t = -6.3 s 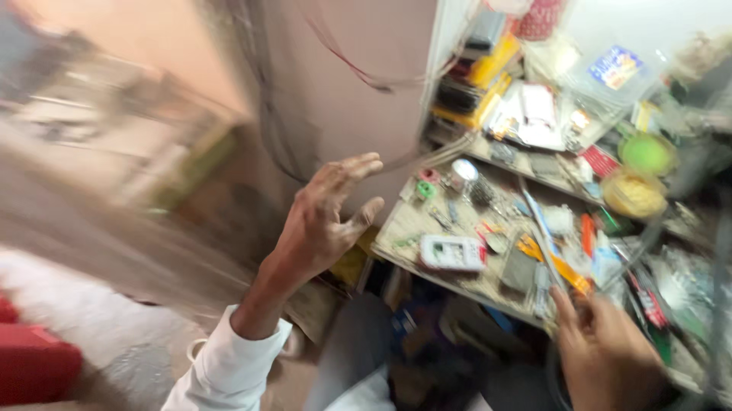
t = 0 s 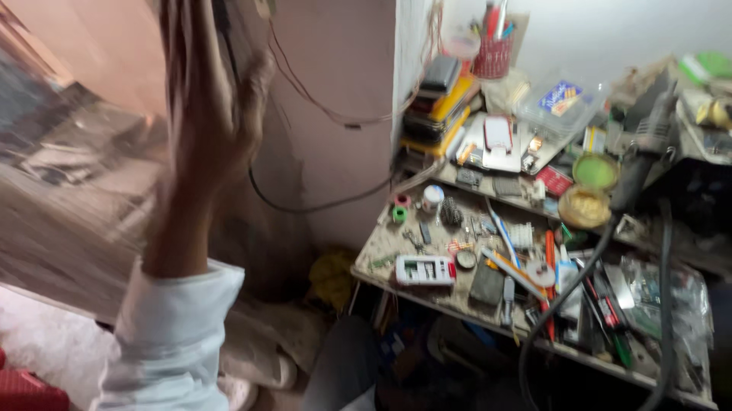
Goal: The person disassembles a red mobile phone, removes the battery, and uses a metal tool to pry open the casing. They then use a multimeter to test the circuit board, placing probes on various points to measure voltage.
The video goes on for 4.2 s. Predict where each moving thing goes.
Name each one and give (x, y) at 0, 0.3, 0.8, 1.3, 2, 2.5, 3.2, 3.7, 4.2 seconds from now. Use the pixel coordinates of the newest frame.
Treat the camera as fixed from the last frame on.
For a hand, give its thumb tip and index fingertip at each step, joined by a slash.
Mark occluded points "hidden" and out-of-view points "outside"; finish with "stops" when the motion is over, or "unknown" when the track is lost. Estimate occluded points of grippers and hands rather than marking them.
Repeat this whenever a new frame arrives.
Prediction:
white plastic phone casing frame: (424, 269) (424, 269) (424, 269) (424, 269) (420, 267) (407, 238) (394, 247) (381, 261) (381, 261)
left hand: (283, 99)/(239, 37) (347, 333)/(350, 312) (366, 345)/(365, 320) (410, 300)/(405, 244) (414, 286)/(409, 244) (396, 247)/(395, 243) (387, 250)/(380, 230) (377, 265)/(373, 247) (396, 301)/(383, 280)
right hand: (453, 320)/(458, 316) (465, 401)/(472, 400) outside outside/(467, 410) stops

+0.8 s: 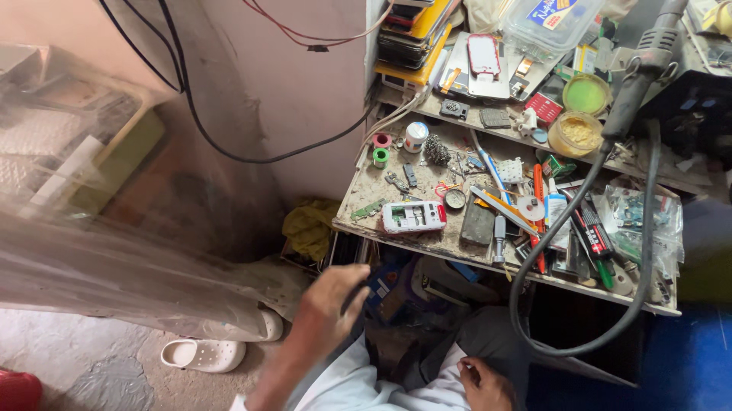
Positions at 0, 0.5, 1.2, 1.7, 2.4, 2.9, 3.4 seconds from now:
white plastic phone casing frame: (412, 217) (412, 217) (415, 209) (399, 180) (386, 191) (376, 209) (376, 209)
left hand: (367, 294)/(364, 271) (408, 245)/(401, 187) (412, 231)/(404, 187) (390, 191)/(387, 186) (380, 195)/(369, 174) (371, 212)/(364, 193) (394, 247)/(379, 227)

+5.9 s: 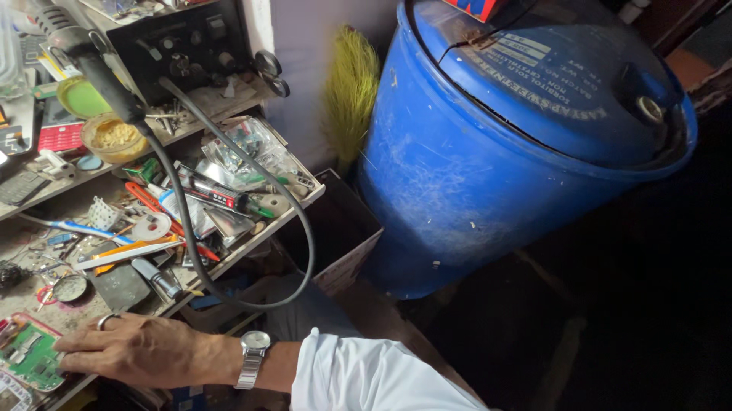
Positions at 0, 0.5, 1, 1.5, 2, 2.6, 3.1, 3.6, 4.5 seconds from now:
red phone body with green circuit board: (31, 354) (63, 313) stops
left hand: (71, 363)/(55, 361) outside outside outside stops
right hand: (86, 363)/(47, 358) (127, 337)/(97, 336) (274, 338)/(265, 318) (266, 330)/(257, 318) (270, 323)/(263, 317) stops

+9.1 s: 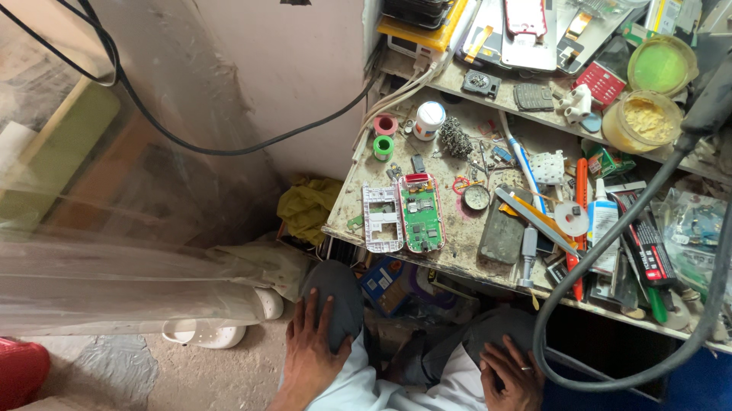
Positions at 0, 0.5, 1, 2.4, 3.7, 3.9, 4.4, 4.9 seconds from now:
blue digital multimeter: hidden hidden hidden outside (323, 362) (335, 362) outside outside
red and black probe leads: hidden hidden hidden (386, 393) (373, 377) (404, 359) (447, 325) outside
left hand: (347, 342)/(328, 294) (349, 345)/(329, 299) (353, 364)/(330, 314) (337, 391)/(386, 364) (327, 395)/(291, 343) (328, 394)/(297, 336) outside/(330, 345) outside/(306, 375)
right hand: (478, 355)/(478, 346) (483, 362)/(484, 351) (473, 324)/(498, 293) outside outside/(382, 395) (414, 394)/(420, 350) (479, 354)/(472, 330) outside

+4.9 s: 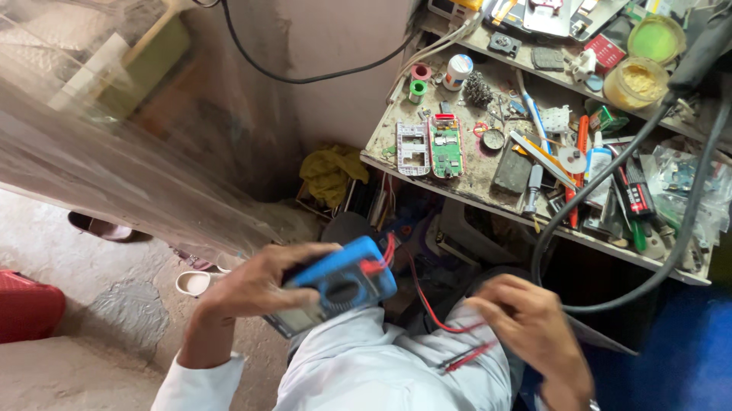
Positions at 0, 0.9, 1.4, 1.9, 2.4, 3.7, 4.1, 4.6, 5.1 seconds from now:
blue digital multimeter: (332, 287) (375, 240) (392, 266) (394, 277) (395, 287) (445, 265) (575, 216) (642, 151) (611, 149)
red and black probe leads: (448, 325) (412, 355) (383, 347) (375, 357) (355, 370) (407, 355) (462, 324) (413, 274) (412, 244)
left hand: (321, 303)/(340, 246) (365, 259)/(354, 222) (378, 278)/(371, 234) (377, 283)/(381, 238) (378, 288)/(387, 243) (417, 267)/(421, 204) (426, 374)/(462, 329) (312, 342)/(326, 333) (309, 317)/(327, 306)
right hand: (470, 313)/(480, 302) (425, 315)/(428, 318) (393, 293)/(408, 283) (396, 303)/(401, 290) (395, 319)/(397, 304) (448, 314)/(435, 282) (566, 265)/(544, 243) (658, 165)/(634, 186) (636, 165)/(662, 175)

